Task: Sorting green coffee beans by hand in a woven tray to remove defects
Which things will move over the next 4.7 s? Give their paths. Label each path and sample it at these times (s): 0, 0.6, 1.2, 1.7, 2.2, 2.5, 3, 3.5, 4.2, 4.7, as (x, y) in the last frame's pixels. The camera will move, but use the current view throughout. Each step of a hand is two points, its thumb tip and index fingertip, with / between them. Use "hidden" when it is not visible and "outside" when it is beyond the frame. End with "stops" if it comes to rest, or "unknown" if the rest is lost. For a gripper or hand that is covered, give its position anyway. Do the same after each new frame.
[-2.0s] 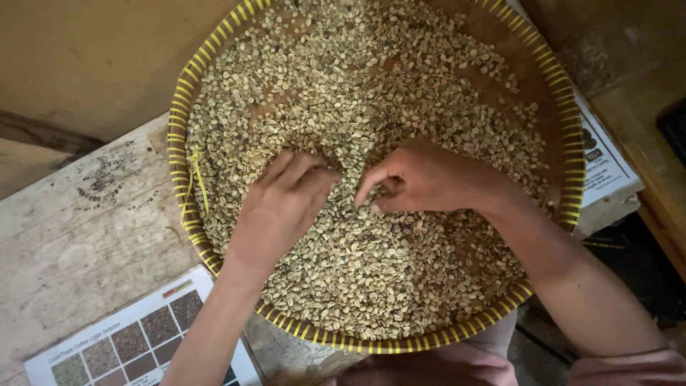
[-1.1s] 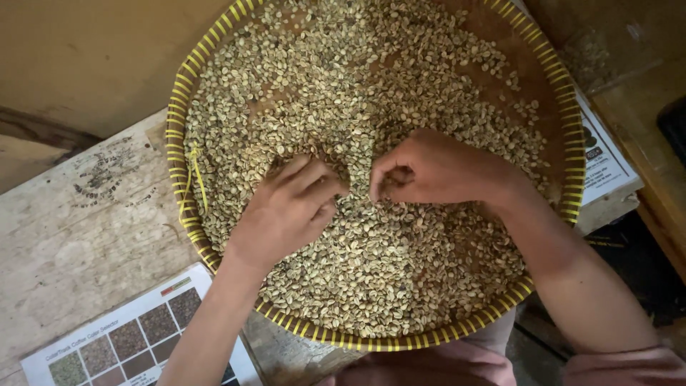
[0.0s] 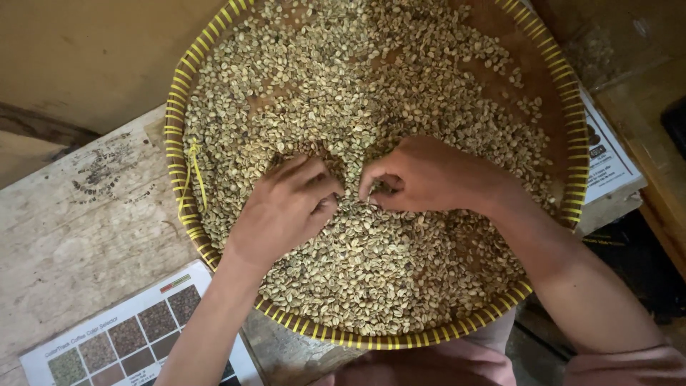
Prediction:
left hand: (331, 195)/(335, 200) (324, 191)/(336, 193) (317, 177)/(330, 165) (317, 176)/(333, 169) (329, 184)/(331, 178) (318, 174)/(324, 160) (318, 171)/(324, 159) (323, 169)/(332, 162) (334, 181)/(339, 174) (341, 188)/(346, 182)
right hand: (374, 203)/(362, 187) (368, 193)/(356, 184) (381, 145)/(372, 159) (368, 177)/(362, 160) (382, 132)/(377, 120) (406, 134)/(396, 126) (380, 168)/(373, 144) (375, 135)/(375, 127) (390, 193)/(378, 173) (379, 181)/(362, 165)

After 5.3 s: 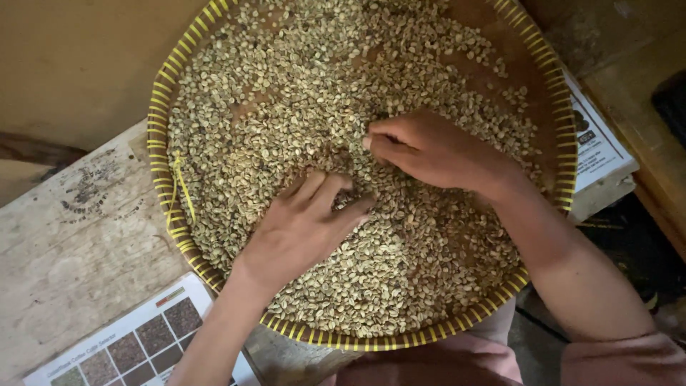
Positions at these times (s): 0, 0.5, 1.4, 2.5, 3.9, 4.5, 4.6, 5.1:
small handful of defective coffee beans: hidden hidden (373, 172) hidden hidden hidden (388, 178) hidden
left hand: (353, 199)/(371, 199) (349, 194)/(357, 202) (323, 172)/(325, 174) (325, 170)/(321, 166) (342, 209)/(344, 202) (343, 202)/(340, 196) (347, 203)/(342, 192) (330, 184)/(334, 175)
right hand: (365, 145)/(394, 168) (365, 140)/(388, 165) (349, 144)/(328, 171) (382, 104)/(364, 123) (371, 167)/(359, 164) (368, 164)/(355, 179) (362, 159)/(345, 184) (379, 143)/(355, 143)

